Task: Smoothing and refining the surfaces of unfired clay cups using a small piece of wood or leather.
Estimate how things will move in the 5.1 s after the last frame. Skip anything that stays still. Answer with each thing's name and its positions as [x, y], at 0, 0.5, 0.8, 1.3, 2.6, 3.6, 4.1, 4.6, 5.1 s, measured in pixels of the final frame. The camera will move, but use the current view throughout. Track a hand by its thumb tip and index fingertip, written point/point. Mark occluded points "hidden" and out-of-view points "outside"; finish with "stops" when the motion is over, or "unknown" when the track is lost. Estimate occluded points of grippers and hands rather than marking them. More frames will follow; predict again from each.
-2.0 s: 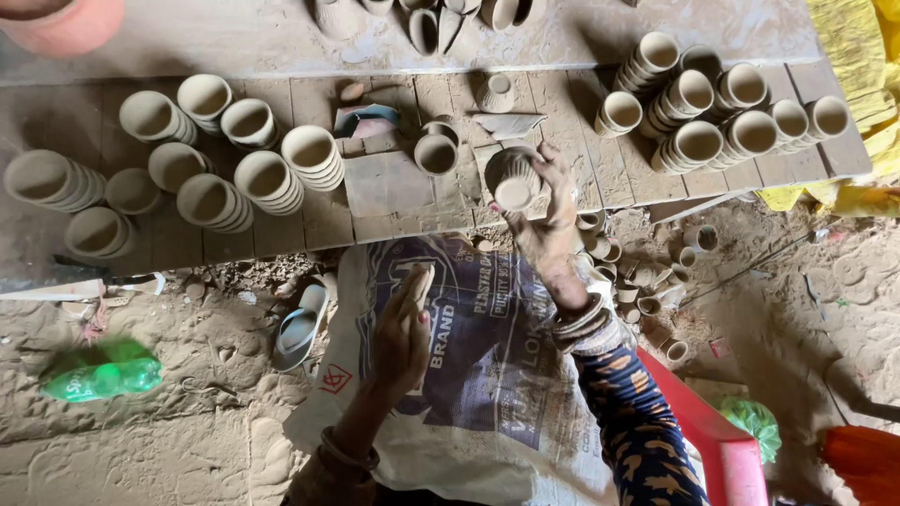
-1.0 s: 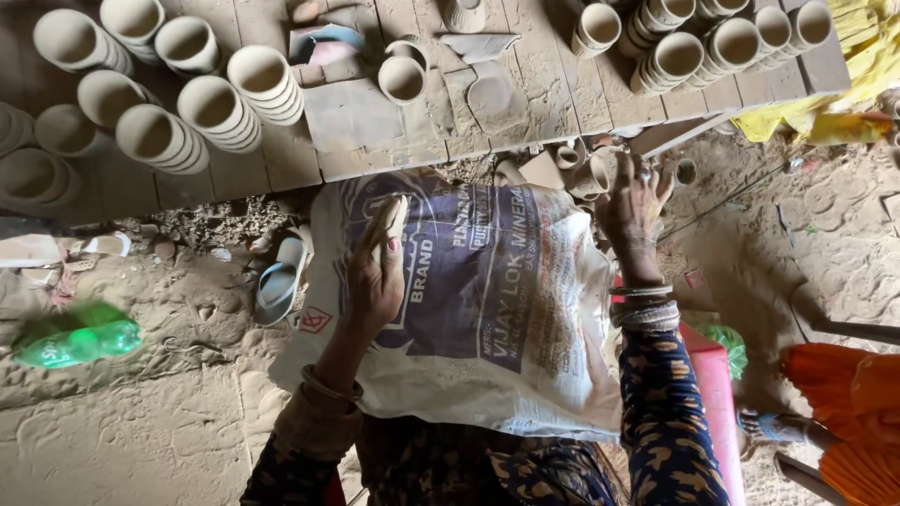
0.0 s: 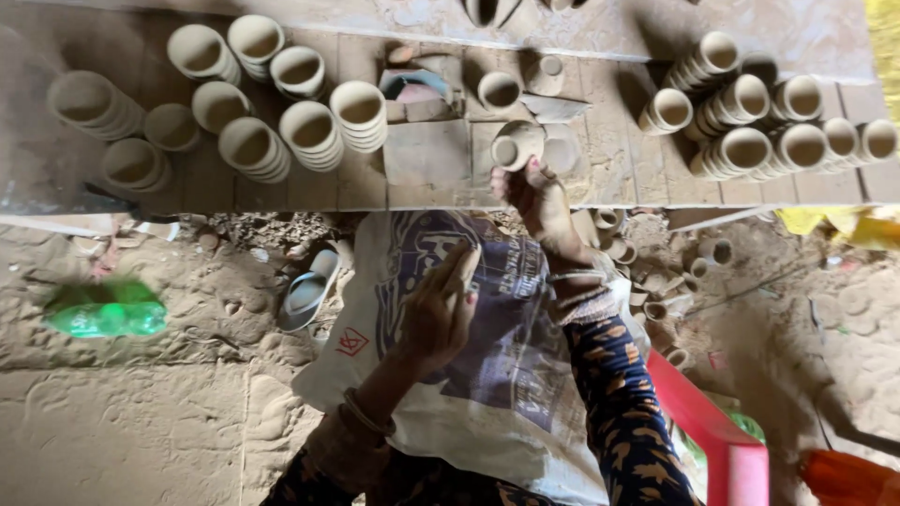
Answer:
ribbed unfired clay cup: [517, 145] [619, 213] [607, 229] [603, 278] [487, 331] [488, 333] [489, 335] [500, 334] [505, 339]
flat beige smoothing pad: [467, 264] [466, 257] [461, 259] [463, 259] [470, 353] [470, 358] [470, 361] hidden hidden
left hand: [466, 288]/[466, 248] [463, 277]/[470, 243] [460, 277]/[465, 244] [460, 277]/[466, 242] [454, 289]/[466, 256] [562, 402]/[562, 357] [462, 300]/[488, 274] [452, 298]/[466, 269] [522, 350]/[530, 313]
right hand: [530, 161]/[508, 163] [617, 212]/[588, 194] [610, 217]/[573, 201] [612, 223]/[547, 245] [469, 307]/[471, 306] [516, 345]/[500, 329] [477, 307]/[497, 268] [469, 317]/[479, 308] [469, 333]/[472, 327]

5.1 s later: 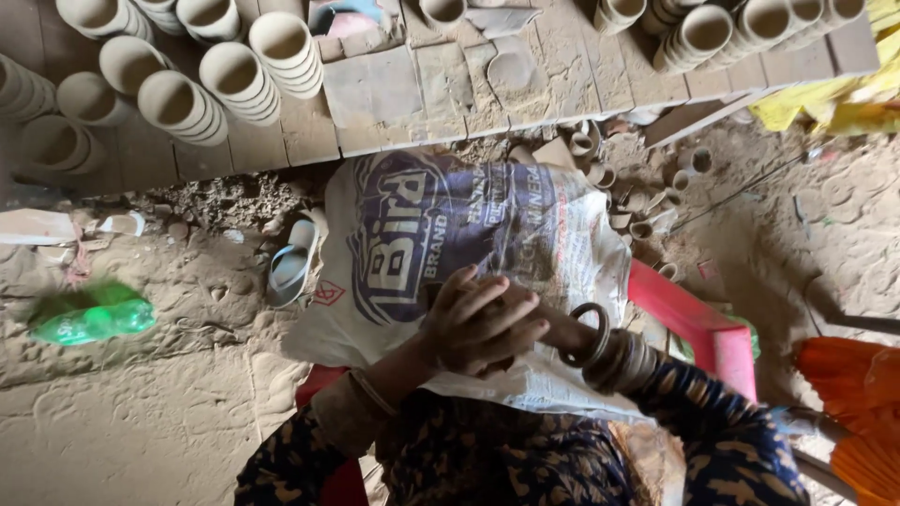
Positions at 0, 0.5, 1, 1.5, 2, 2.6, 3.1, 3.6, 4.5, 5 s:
ribbed unfired clay cup: [466, 279] [468, 285] [451, 273] hidden hidden hidden [451, 311] [469, 297] [507, 264] [499, 255]
flat beige smoothing pad: hidden hidden [443, 312] [443, 289] [441, 265] [440, 239] [476, 254] [429, 244] [397, 237] [430, 255]
left hand: [483, 288]/[486, 249] [452, 246]/[470, 223] [427, 235]/[446, 203] [472, 272]/[485, 247] [497, 340]/[511, 302] [440, 253]/[460, 227] [453, 236]/[477, 225] [456, 238]/[473, 218] [382, 219]/[394, 203] [516, 289]/[511, 265]
right hand: [443, 287]/[448, 282] [442, 276]/[446, 267] [422, 260]/[440, 241] [453, 240]/[476, 221] [434, 253]/[452, 231] [461, 299]/[459, 288] [455, 289]/[458, 281] [456, 291]/[458, 290] [535, 226]/[478, 255] [513, 228]/[498, 223]

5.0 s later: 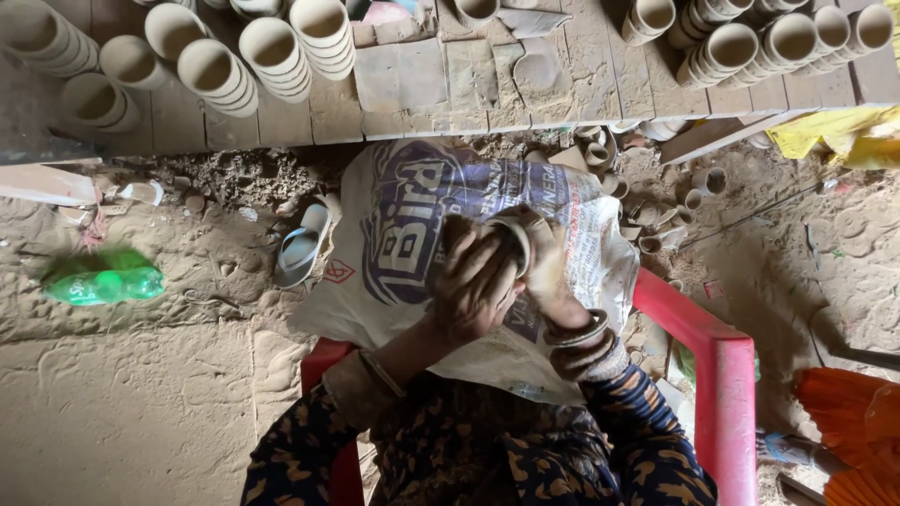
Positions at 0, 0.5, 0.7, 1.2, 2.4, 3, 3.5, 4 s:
ribbed unfired clay cup: [506, 246] [516, 247] [507, 248] [510, 230] [508, 244] [531, 250] [516, 254] [518, 252]
flat beige smoothing pad: [442, 235] [486, 260] [465, 236] [501, 266] [504, 270] [504, 262] [511, 293] [495, 268]
left hand: [523, 278]/[520, 254] [516, 265]/[518, 237] [511, 270]/[523, 256] [519, 262]/[523, 244] [522, 278]/[518, 263] [514, 280]/[516, 282] [519, 279]/[519, 261] [506, 300]/[503, 278]
right hand: [523, 219]/[508, 215] [520, 223]/[500, 216] [497, 240]/[496, 213] [506, 223]/[498, 213] [516, 219]/[499, 218] [512, 231]/[521, 216] [519, 221]/[506, 211] [502, 229]/[512, 214]

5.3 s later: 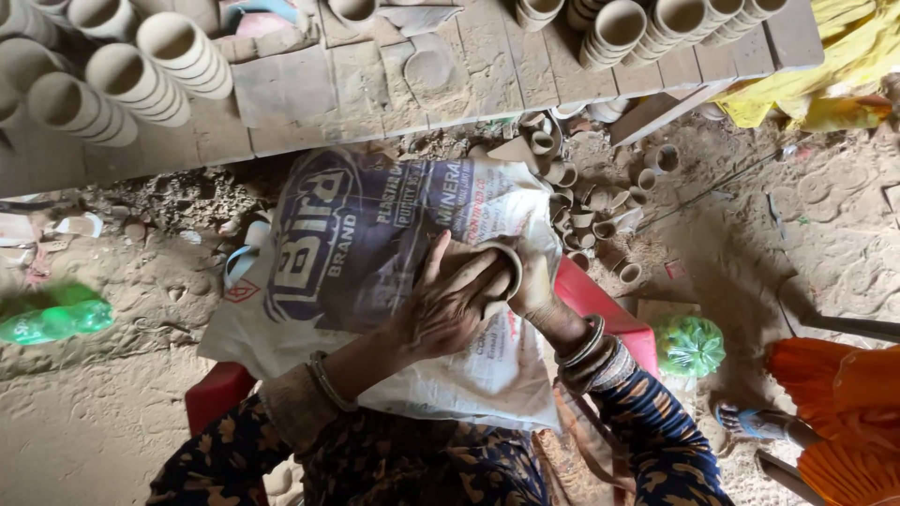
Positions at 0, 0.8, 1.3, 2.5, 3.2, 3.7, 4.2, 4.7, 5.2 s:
ribbed unfired clay cup: [498, 271] [493, 272] [494, 263] [528, 268] [512, 263] [512, 262] [507, 269] stops
flat beige smoothing pad: [478, 281] [491, 297] [495, 291] [416, 250] [410, 254] [442, 230] [483, 285] [492, 284] [497, 307]
left hand: [499, 304]/[506, 269] [498, 306]/[508, 280] [503, 299]/[507, 273] [409, 268]/[428, 242] [408, 271]/[418, 249] [487, 278]/[498, 264] [503, 296]/[508, 287] [506, 294]/[512, 289] [509, 308]/[516, 287]
right hand: [506, 247]/[492, 242] [491, 257]/[485, 244] [491, 257]/[492, 238] [514, 266]/[510, 245] [532, 217]/[489, 231] [527, 220]/[492, 234] [515, 251]/[492, 246] [508, 247]/[489, 239] [504, 240]/[488, 242]

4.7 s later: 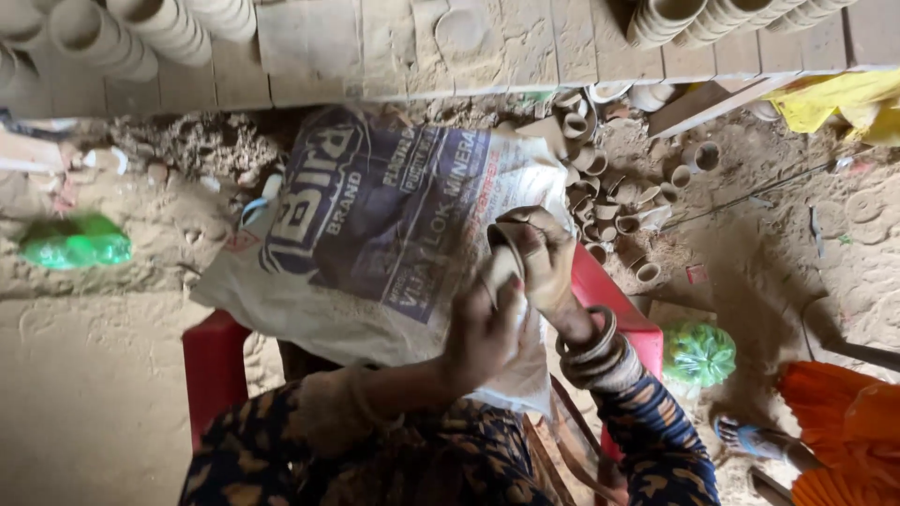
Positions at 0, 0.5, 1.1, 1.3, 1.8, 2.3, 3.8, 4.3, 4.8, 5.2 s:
ribbed unfired clay cup: [509, 253] [509, 260] [521, 247] [506, 248] [543, 238] [545, 241] [505, 247] [503, 250] [522, 252] [518, 250]
flat beige smoothing pad: [499, 273] [501, 297] [510, 287] [466, 225] [456, 253] [421, 224] [494, 258] [489, 287] [505, 280] [496, 281]
left hand: [512, 284]/[519, 280] [513, 299]/[523, 278] [510, 282]/[516, 265] [490, 270]/[489, 251] [454, 239]/[462, 207] [415, 220]/[413, 188] [501, 277]/[509, 267] [500, 259]/[505, 258] [514, 274]/[521, 266] [509, 270]/[518, 267]
right hand: [519, 236]/[500, 225] [517, 228]/[500, 228] [537, 225]/[511, 216] [516, 225]/[496, 223] [575, 210]/[535, 206] [569, 207]/[506, 232] [517, 230]/[505, 218] [510, 222]/[485, 228] [537, 233]/[505, 215] [518, 236]/[509, 215]

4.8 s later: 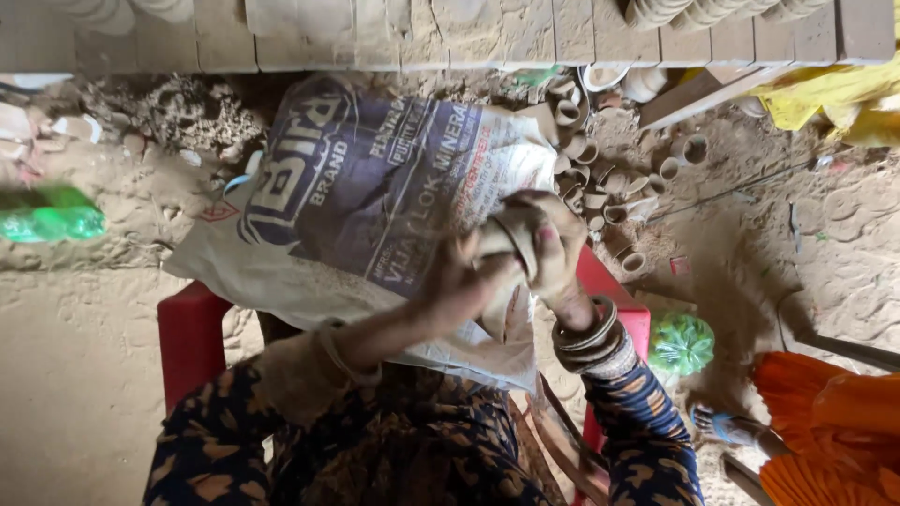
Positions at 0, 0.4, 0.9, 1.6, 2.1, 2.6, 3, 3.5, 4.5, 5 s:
ribbed unfired clay cup: [516, 242] [511, 242] [512, 245] [483, 245] [488, 246] [526, 245] [543, 242] [529, 231] [458, 218] [461, 218]
flat beige smoothing pad: [498, 270] [488, 271] [489, 270] hidden hidden [477, 239] [407, 224] [419, 205] [426, 229] [411, 235]
left hand: [507, 264]/[514, 256] [502, 260]/[511, 257] [507, 269]/[512, 258] [488, 256]/[486, 253] [499, 259]/[491, 253] [479, 241]/[485, 233] [414, 212]/[420, 195] [424, 214]/[439, 183] [416, 210]/[429, 190] [410, 223]/[416, 181]
right hand: [532, 223]/[500, 205] [511, 228]/[503, 206] [524, 222]/[503, 203] [510, 218]/[477, 233] [511, 222]/[486, 219] [521, 218]/[508, 204] [559, 194]/[509, 235] [553, 195]/[499, 200] [489, 224]/[469, 202] [478, 251]/[472, 228]

